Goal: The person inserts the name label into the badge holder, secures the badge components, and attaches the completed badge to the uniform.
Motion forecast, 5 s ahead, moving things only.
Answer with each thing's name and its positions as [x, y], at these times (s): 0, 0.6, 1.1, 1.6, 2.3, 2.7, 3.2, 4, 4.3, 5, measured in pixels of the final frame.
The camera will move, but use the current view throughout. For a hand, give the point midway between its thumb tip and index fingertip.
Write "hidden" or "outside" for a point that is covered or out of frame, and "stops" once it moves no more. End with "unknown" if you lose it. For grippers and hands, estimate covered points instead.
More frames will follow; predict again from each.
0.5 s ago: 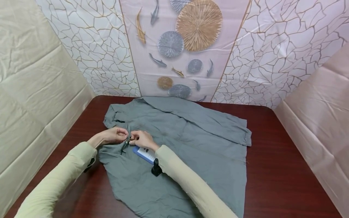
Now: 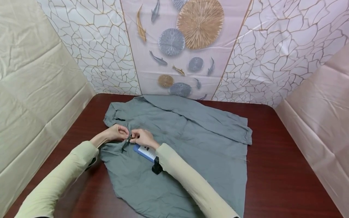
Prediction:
blue name badge with clip: [145, 153] [146, 153] [146, 153] [146, 153] [145, 153] [145, 153] [145, 153] [145, 151] [142, 149] [137, 150]
left hand: [133, 136] [134, 137] [135, 137] [135, 137] [134, 137] [132, 137] [129, 133] [126, 138] [123, 138] [115, 141]
right hand: [136, 140] [136, 140] [136, 140] [137, 140] [137, 140] [136, 140] [135, 140] [136, 136] [138, 136] [138, 133]

